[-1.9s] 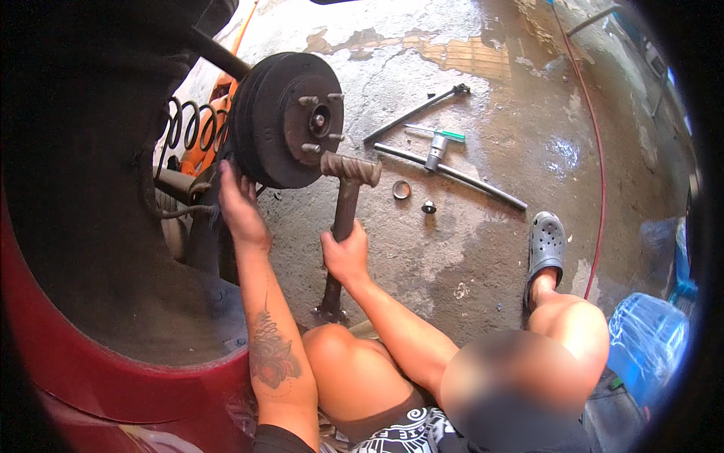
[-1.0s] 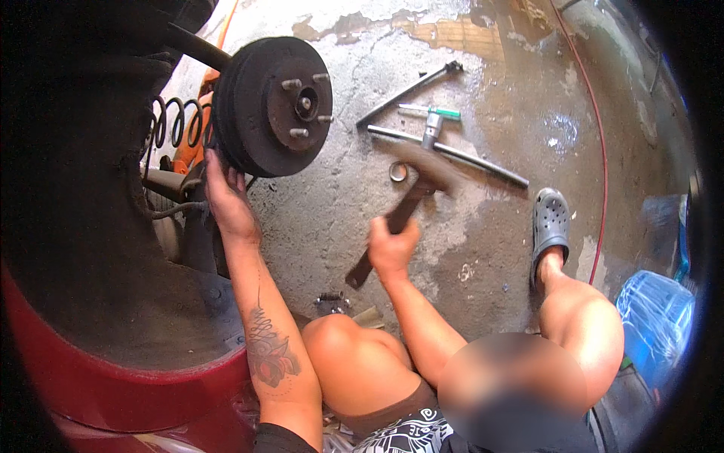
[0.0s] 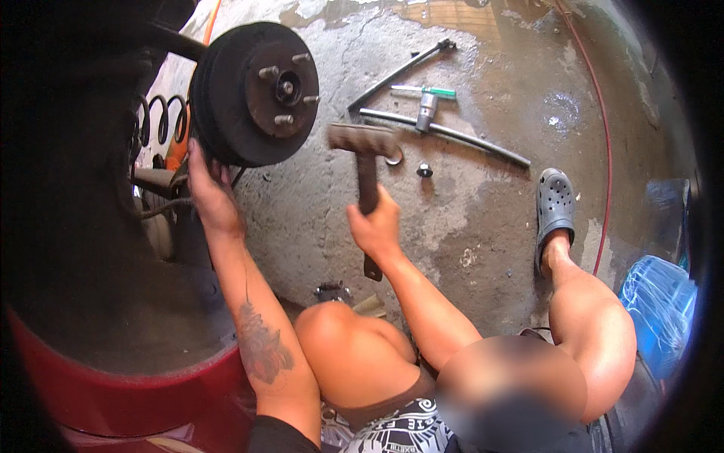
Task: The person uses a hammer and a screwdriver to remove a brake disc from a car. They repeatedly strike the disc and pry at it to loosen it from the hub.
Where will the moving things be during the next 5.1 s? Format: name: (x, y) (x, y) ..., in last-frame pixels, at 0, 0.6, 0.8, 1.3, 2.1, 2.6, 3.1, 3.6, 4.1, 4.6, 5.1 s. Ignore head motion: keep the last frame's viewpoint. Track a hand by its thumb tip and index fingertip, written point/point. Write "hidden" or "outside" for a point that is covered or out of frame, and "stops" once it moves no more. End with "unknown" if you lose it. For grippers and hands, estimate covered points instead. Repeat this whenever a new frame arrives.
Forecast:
metal hammer: (368, 190) (375, 190) (397, 201) (386, 219) (368, 198) (347, 197) (343, 211) (371, 231) (372, 216) (386, 222) (386, 222)
left hand: (185, 147)/(201, 126) (188, 145)/(203, 125) (188, 144)/(202, 124) (196, 143)/(206, 123) (192, 144)/(203, 126) (196, 144)/(204, 129) (198, 143)/(206, 128) (204, 145)/(216, 129) (206, 148)/(221, 128) (215, 140)/(225, 122) (214, 157)/(221, 139)
right hand: (350, 209)/(362, 204) (353, 201)/(360, 196) (349, 193)/(353, 192) (358, 221)/(363, 221) (354, 211)/(363, 206) (334, 212)/(344, 200) (333, 224)/(341, 211) (370, 244)/(378, 232) (365, 212)/(371, 204) (285, 63)/(309, 55) (274, 91)/(307, 70)

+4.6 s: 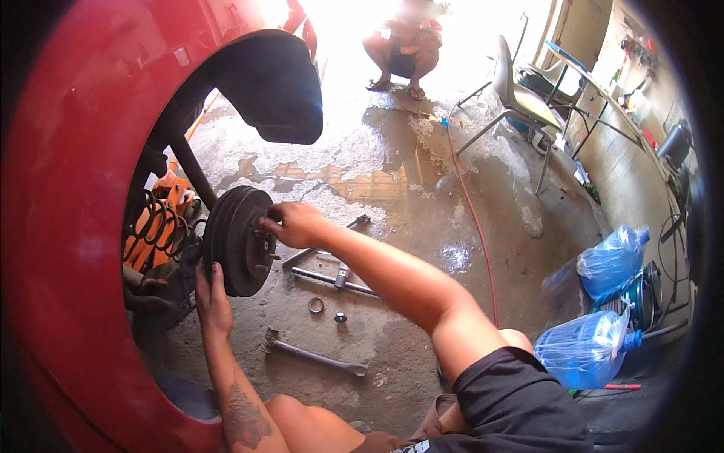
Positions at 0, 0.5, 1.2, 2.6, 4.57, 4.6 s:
left hand: (212, 263)/(211, 251) (210, 275)/(207, 263) (244, 286)/(268, 290) (246, 278)/(262, 277) (261, 268)/(274, 261) (261, 267)/(275, 261)
right hand: (264, 223)/(276, 220) (255, 242)/(274, 231) (255, 233)/(267, 247) (255, 232)/(267, 243) (267, 210)/(276, 207) (267, 211)/(276, 210)

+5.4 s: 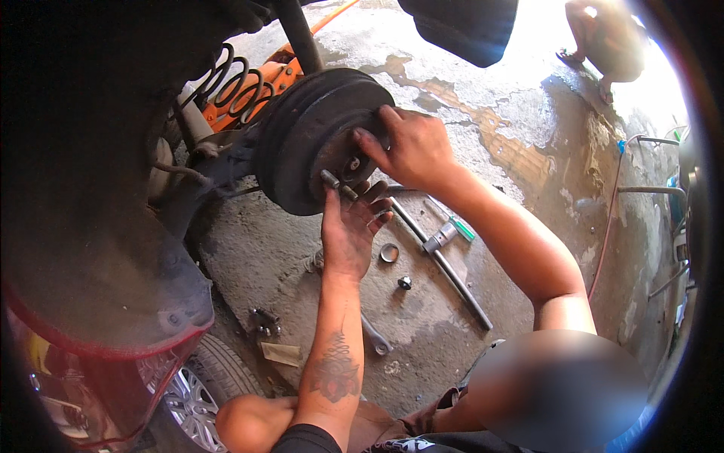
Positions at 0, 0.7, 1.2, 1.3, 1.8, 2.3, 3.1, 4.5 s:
left hand: (322, 187)/(367, 180) (328, 183)/(359, 182) (338, 182)/(368, 183) (338, 182)/(368, 182) unknown
right hand: (356, 140)/(387, 128) (358, 136)/(385, 134) (347, 142)/(374, 128) (347, 143)/(375, 129) (349, 143)/(377, 126) (378, 132)/(392, 121) (353, 137)/(375, 125) (360, 140)/(380, 127)

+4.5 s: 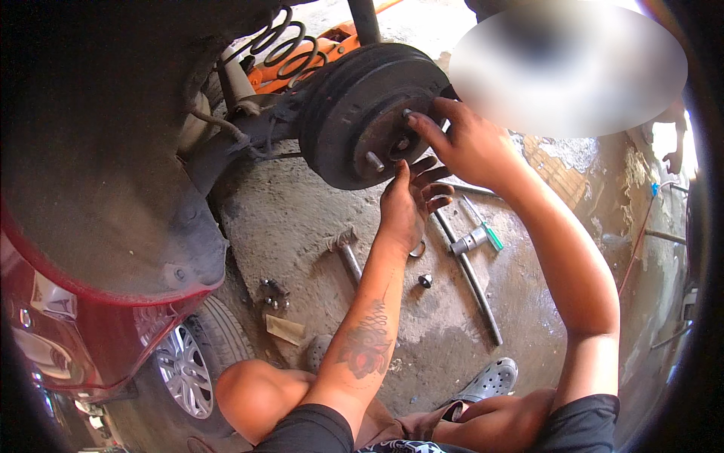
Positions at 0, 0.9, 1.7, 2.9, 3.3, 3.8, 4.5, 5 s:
green-handled screwdriver: (484, 226) (484, 226) (484, 226) (484, 226) (484, 226) (485, 221) (372, 242) (264, 243)
dark round brake drum with studs: (378, 119) (382, 119) (373, 119) (372, 119) (362, 117) (372, 121) (399, 111) (399, 111)
left hand: (400, 160)/(432, 157) (394, 176)/(416, 179) (327, 168)/(326, 163) (312, 185)/(331, 171) (299, 178)/(330, 171) (299, 174)/(324, 171) (398, 230)/(398, 229) (311, 234)/(297, 223)
right hand: (414, 120)/(434, 112) (419, 120)/(441, 112) (454, 97)/(454, 90) (483, 168)/(485, 156) (491, 218)/(494, 217) (490, 237)/(492, 233) (418, 252)/(414, 233) (467, 118)/(461, 124)

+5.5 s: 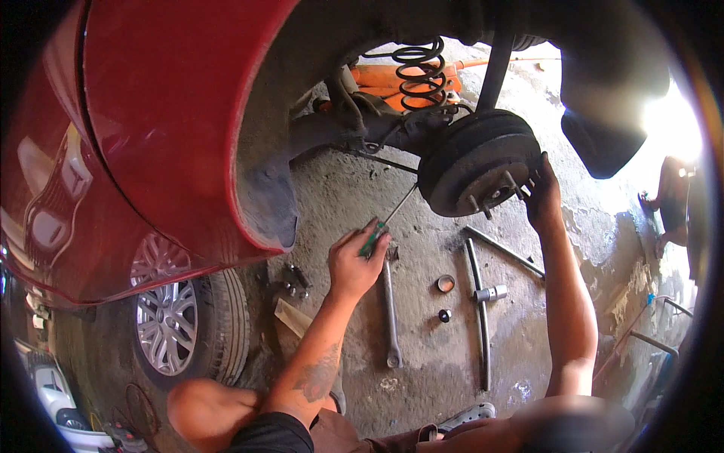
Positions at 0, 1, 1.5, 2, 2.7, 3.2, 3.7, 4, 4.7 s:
green-handled screwdriver: (382, 224) (366, 172) (375, 217) (399, 198) (402, 166) (391, 148) (383, 132) (390, 147) (394, 121)
left hand: (387, 236)/(378, 222) (338, 132)/(327, 150) (372, 219)/(357, 222) (392, 202)/(375, 202) (395, 171)/(379, 170) (385, 150)/(366, 151) (368, 107)/(350, 126) (377, 124)/(357, 138) (382, 99)/(363, 108)
right hand: (544, 153)/(526, 154) (542, 152)/(520, 157) (541, 150)/(521, 155) (542, 151)/(521, 155) (540, 153)/(522, 160) (539, 152)/(521, 160) (528, 144)/(527, 143) stops

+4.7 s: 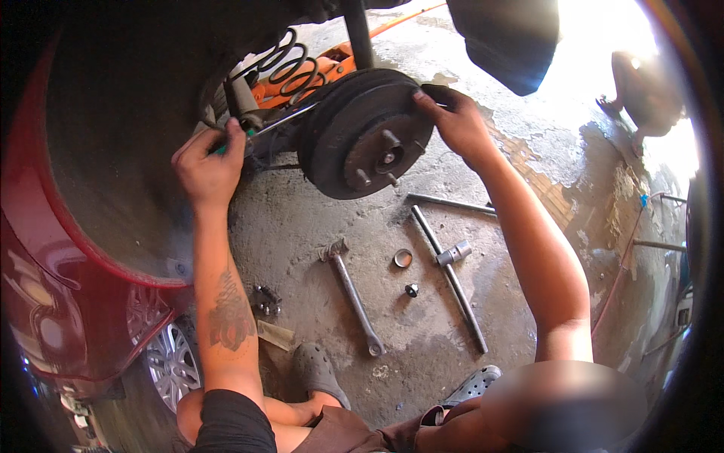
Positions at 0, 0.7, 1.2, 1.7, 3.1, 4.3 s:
green-handled screwdriver: (255, 134) (293, 59) (271, 47) (275, 43) (314, 53) (285, 64)
left hand: (234, 121)/(225, 136) (289, 27)/(252, 40) (284, 22)/(258, 14) (282, 17)/(258, 21) outside (290, 48)/(260, 55)
right hand: (415, 95)/(422, 97) (448, 135)/(446, 141) (453, 142)/(448, 151) (449, 134)/(446, 143) (317, 61)/(319, 57) (319, 65)/(322, 63)

